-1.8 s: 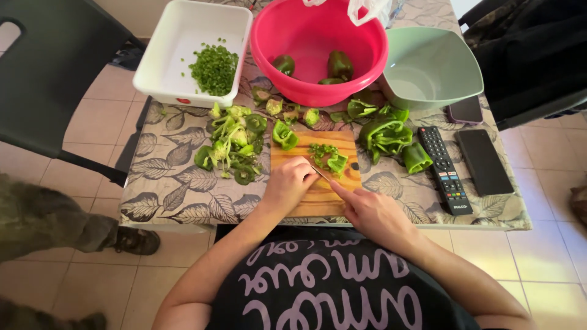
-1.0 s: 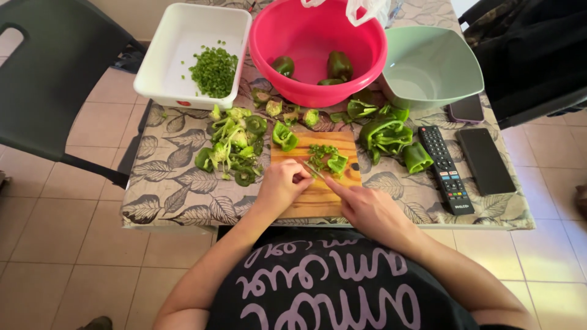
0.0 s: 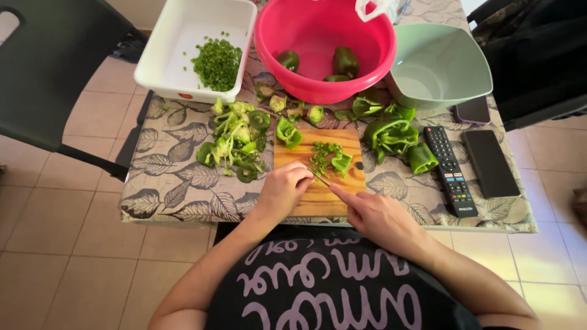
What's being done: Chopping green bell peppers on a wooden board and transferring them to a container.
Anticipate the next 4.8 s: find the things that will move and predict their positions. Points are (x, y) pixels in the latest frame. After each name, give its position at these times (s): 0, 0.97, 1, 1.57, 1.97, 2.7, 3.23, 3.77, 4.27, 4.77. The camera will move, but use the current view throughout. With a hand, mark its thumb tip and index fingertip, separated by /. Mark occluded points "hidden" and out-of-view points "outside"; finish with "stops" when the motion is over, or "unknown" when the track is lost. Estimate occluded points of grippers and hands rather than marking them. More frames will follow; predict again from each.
red-handled knife: (334, 188) (355, 183) (355, 183) (355, 183) (355, 183) (356, 184) (361, 192) (361, 180) (372, 180) (354, 192)
small green pepper piece: (341, 163) (341, 163) (341, 163) (341, 163) (341, 163) (344, 162) (349, 147) (303, 168) (313, 174) (321, 174)
left hand: (311, 179)/(313, 179) (309, 163)/(314, 159) (308, 162)/(314, 158) (306, 159)/(313, 158) (314, 158)/(323, 155) (347, 151)/(354, 149) (348, 146)/(353, 142) (298, 162)/(303, 155) (311, 189)/(314, 177) (323, 190)/(325, 185)
right hand: (351, 210)/(334, 188) (406, 179)/(397, 162) (427, 174)/(417, 154) unknown

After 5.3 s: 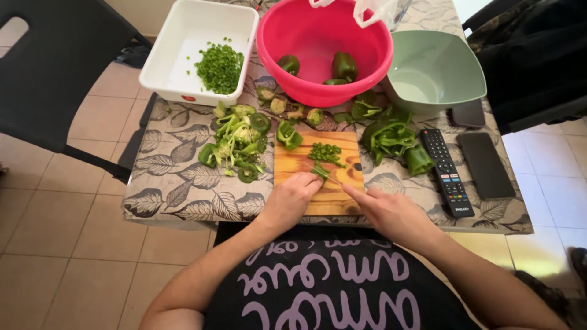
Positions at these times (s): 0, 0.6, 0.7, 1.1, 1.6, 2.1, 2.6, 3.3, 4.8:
red-handled knife: (345, 186) (344, 187) (344, 186) (331, 185) (340, 195) (343, 195) (346, 176) (361, 174) (355, 191)
left hand: (312, 187)/(322, 183) (312, 192)/(319, 185) (312, 192)/(317, 187) (310, 193)/(319, 186) (311, 191)/(318, 191) (310, 190)/(317, 188) (317, 192)/(318, 175) (322, 191)/(329, 170) (330, 184)/(327, 184)
right hand: (362, 206)/(343, 185) (361, 208)/(344, 189) (361, 207)/(344, 188) (352, 205)/(331, 183) (361, 216)/(339, 195) (361, 214)/(342, 195) (360, 205)/(344, 180) (371, 197)/(362, 170) (370, 213)/(354, 192)

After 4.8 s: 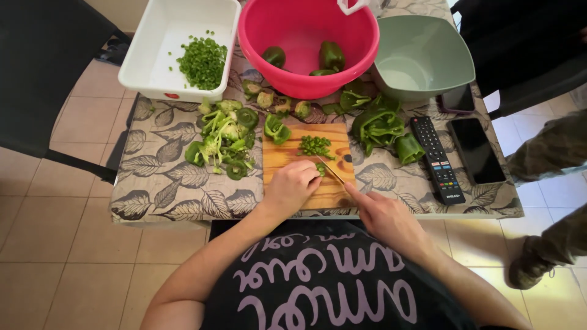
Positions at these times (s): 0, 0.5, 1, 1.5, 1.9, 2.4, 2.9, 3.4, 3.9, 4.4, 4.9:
red-handled knife: (346, 185) (338, 181) (332, 178) (334, 179) (344, 186) (337, 182) (329, 182) (337, 183) (338, 186) (333, 182) (346, 190)
left hand: (321, 179)/(318, 178) (321, 179)/(318, 177) (320, 178)/(317, 177) (318, 176)/(314, 181) (316, 176)/(310, 182) (315, 176)/(312, 180) (313, 179)/(309, 183) (313, 176)/(308, 181) (313, 173)/(308, 179) (310, 177)/(305, 183) (303, 167)/(301, 172)
right hand: (362, 207)/(345, 186) (354, 202)/(338, 183) (349, 200)/(333, 179) (349, 201)/(334, 181) (359, 208)/(341, 187) (353, 203)/(337, 183) (344, 202)/(329, 182) (354, 205)/(336, 184) (357, 206)/(339, 187) (348, 202)/(330, 180) (361, 203)/(341, 184)

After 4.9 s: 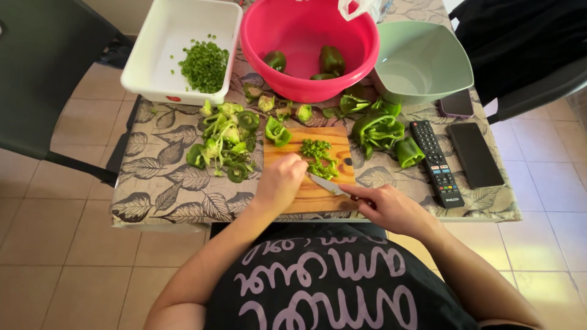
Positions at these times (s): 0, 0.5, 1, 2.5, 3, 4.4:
red-handled knife: (347, 192) (348, 180) (344, 184) (348, 178) (370, 197) (340, 166)
left hand: (304, 170)/(302, 176) (312, 178)/(312, 166) (309, 169)/(305, 167) (326, 177)/(333, 170) (317, 149)/(317, 149) (274, 147)/(274, 138)
right hand: (362, 206)/(342, 186) (366, 198)/(349, 178) (360, 202)/(342, 180) (356, 189)/(351, 174) (376, 204)/(371, 191) (345, 173)/(342, 162)

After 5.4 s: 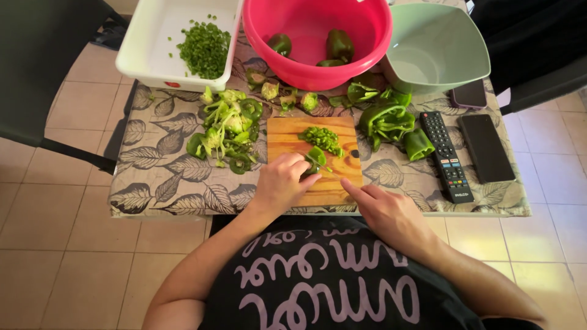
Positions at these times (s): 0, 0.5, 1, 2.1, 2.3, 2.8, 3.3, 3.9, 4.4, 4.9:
red-handled knife: (345, 182) (341, 180) (352, 183) (353, 188) (356, 187) (356, 189) (348, 192) (345, 190) (350, 188) (364, 185)
large green pepper piece: (313, 161) (315, 162) (301, 166) (303, 155) (301, 143) (294, 141) stops
left hand: (318, 178)/(308, 169) (313, 177)/(304, 172) (291, 179)/(299, 171) (294, 156)/(292, 159) (290, 143)/(291, 143) (310, 178)/(307, 171) (308, 171)/(303, 175) (241, 138)/(241, 142) (312, 173)/(307, 171) (311, 171)/(307, 170)
right hand: (361, 202)/(344, 185) (356, 198)/(340, 182) (364, 201)/(352, 184) (370, 206)/(355, 190) (371, 205)/(357, 188) (369, 207)/(355, 186) (360, 209)/(346, 193) (358, 204)/(344, 188) (364, 204)/(349, 189) (375, 203)/(362, 185)

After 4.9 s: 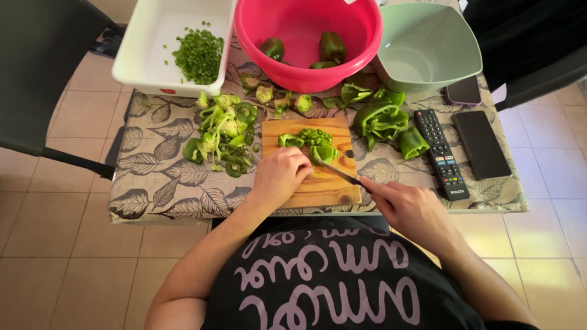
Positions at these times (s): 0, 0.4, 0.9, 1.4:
left hand: (310, 170)/(306, 170) (310, 166)/(304, 174) (306, 156)/(303, 160) (326, 154)/(317, 149)
right hand: (373, 200)/(360, 183) (359, 197)/(347, 183) (374, 201)/(362, 186) (375, 201)/(359, 185)

